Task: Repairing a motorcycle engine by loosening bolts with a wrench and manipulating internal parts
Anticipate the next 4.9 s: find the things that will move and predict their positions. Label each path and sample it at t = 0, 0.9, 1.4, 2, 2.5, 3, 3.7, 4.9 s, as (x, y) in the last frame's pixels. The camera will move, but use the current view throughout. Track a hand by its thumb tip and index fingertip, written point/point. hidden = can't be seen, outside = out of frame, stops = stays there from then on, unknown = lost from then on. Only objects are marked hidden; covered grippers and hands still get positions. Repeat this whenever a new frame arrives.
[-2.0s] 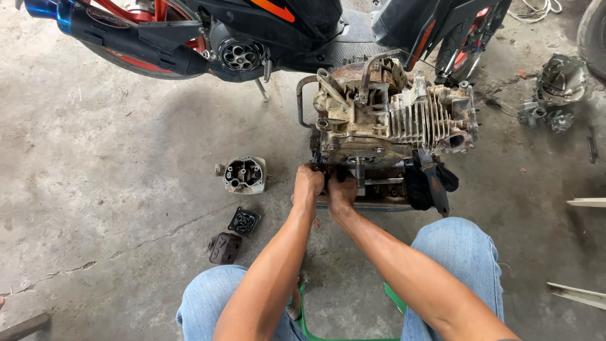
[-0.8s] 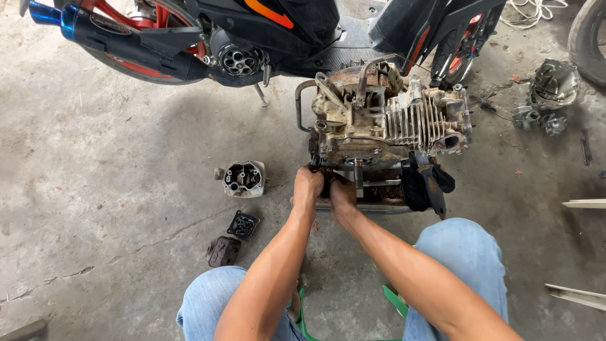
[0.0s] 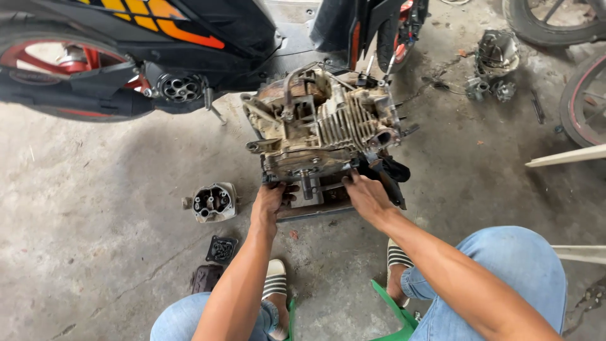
silver offset box wrench: (334, 186) (339, 194) (371, 163) (333, 160) (356, 145) (356, 159) (346, 165) (358, 167)
left hand: (282, 183)/(290, 183) (283, 183)/(290, 184) (233, 173)/(226, 175) (310, 151)/(312, 149) (294, 127)/(302, 135) (280, 169)/(272, 169) (315, 171)/(310, 163) (309, 174)/(309, 162)
right hand: (356, 190)/(347, 182) (352, 189)/(345, 183) (370, 166)/(357, 164) (354, 161)/(338, 154) (378, 152)/(369, 145) (374, 157)/(377, 150) (368, 167)/(370, 163) (391, 167)/(388, 166)

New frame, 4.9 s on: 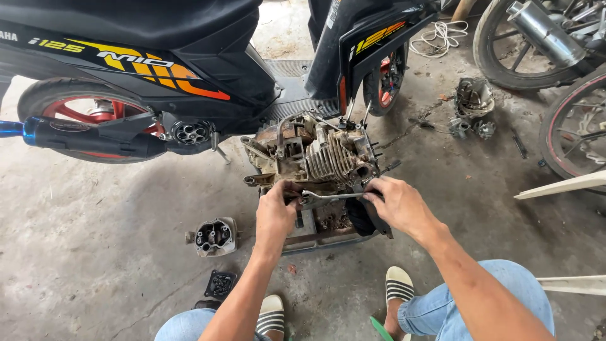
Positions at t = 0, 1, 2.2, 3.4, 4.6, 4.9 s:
silver offset box wrench: (341, 195) (322, 210) (333, 191) (335, 192) (325, 207) (337, 195)
left hand: (299, 202)/(298, 192) (298, 203)/(304, 191) (302, 202)/(300, 202) (304, 195)/(299, 199) (302, 198)/(297, 191) (302, 203)/(298, 204)
right hand: (369, 195)/(368, 194) (334, 226)/(335, 228) (346, 188)/(347, 182) (363, 190)/(362, 189) (352, 221)/(340, 212) (362, 193)/(366, 188)

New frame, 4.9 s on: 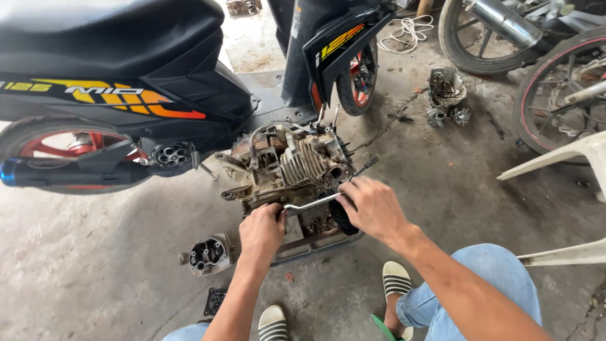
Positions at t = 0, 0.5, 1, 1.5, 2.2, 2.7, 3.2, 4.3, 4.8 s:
silver offset box wrench: (317, 202) (312, 192) (312, 195) (317, 200) (304, 226) (303, 223) (314, 207) (317, 202) (309, 209)
left hand: (285, 213)/(282, 215) (287, 206)/(283, 212) (286, 206)/(281, 213) (289, 205)/(285, 211) (285, 207)/(285, 206) (286, 209)/(281, 202) (277, 211)/(277, 209) (289, 208)/(287, 204) (284, 208)/(286, 209)
right hand: (340, 197)/(343, 192) (328, 184)/(331, 179) (330, 188)/(331, 182) (341, 195)/(343, 192) (309, 232)/(308, 234) (314, 235)/(315, 235) (339, 209)/(338, 204) (338, 198)/(340, 196) (334, 214)/(328, 211)

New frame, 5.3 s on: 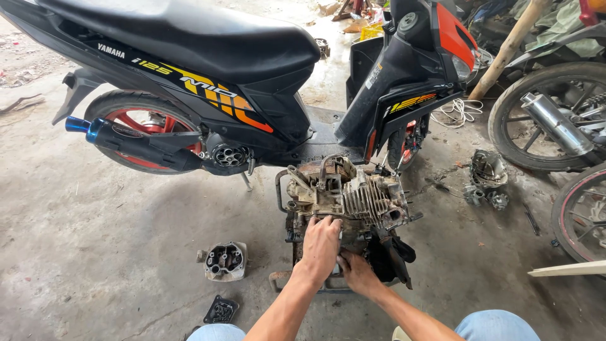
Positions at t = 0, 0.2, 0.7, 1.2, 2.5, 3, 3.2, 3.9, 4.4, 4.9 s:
silver offset box wrench: (339, 258) (338, 261) (338, 255) (353, 247) (358, 238) (358, 238) (349, 241) (338, 252) (357, 234) (355, 238)
left hand: (336, 232)/(337, 226) (334, 231)/(339, 217) (334, 236)/(338, 222) (326, 235)/(327, 226) (329, 232)/(330, 229) (329, 233)/(331, 227) (330, 230)/(331, 225) (331, 238)/(334, 232) (325, 235)/(328, 230) (324, 238)/(328, 228)
right hand: (339, 258)/(335, 260) (331, 260)/(334, 261) (335, 258)/(331, 254) (373, 259)/(369, 257) (374, 242)/(371, 242) (372, 246)/(367, 242) (362, 251)/(356, 251) (343, 262)/(337, 261) (376, 237)/(378, 235) (376, 244)/(373, 240)

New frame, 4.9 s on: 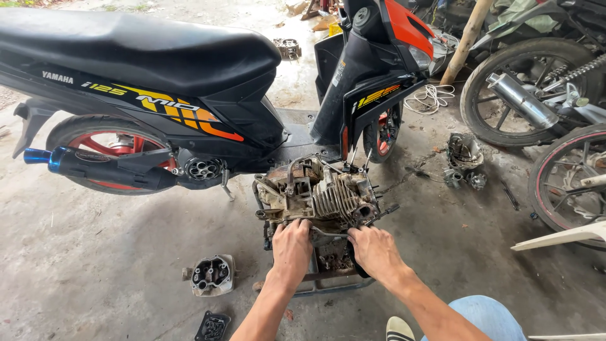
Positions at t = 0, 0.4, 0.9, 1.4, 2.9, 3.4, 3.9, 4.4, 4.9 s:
silver offset box wrench: (334, 235) (322, 248) (319, 254) (325, 246) (331, 238) (324, 243) (321, 254) (334, 237) (335, 233)
right hand: (355, 238)/(353, 235) (336, 255)/(333, 258) (313, 261)/(315, 260) (342, 258)/(344, 263) (353, 249)/(349, 247) (335, 252)/(332, 255) (323, 257)/(319, 257) (353, 241)/(352, 237) (354, 236)/(355, 234)

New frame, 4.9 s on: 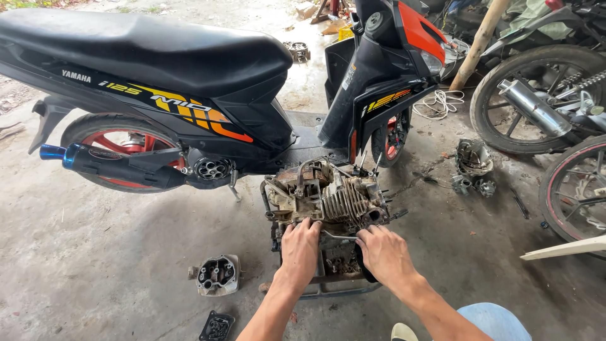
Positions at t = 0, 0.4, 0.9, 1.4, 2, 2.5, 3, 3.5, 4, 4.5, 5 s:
silver offset box wrench: (343, 237) (341, 236) (340, 239) (334, 248) (328, 251) (344, 239) (344, 237) (343, 239) stops
right hand: (362, 240)/(363, 238) (357, 241)/(354, 234) (353, 245)/(348, 239) (336, 252)/(333, 257) (337, 263)/(333, 265) (362, 243)/(366, 244) (360, 239)/(364, 237) (357, 244)/(358, 239) (350, 248)/(351, 243) (350, 248)/(350, 244) (349, 249)/(346, 246)

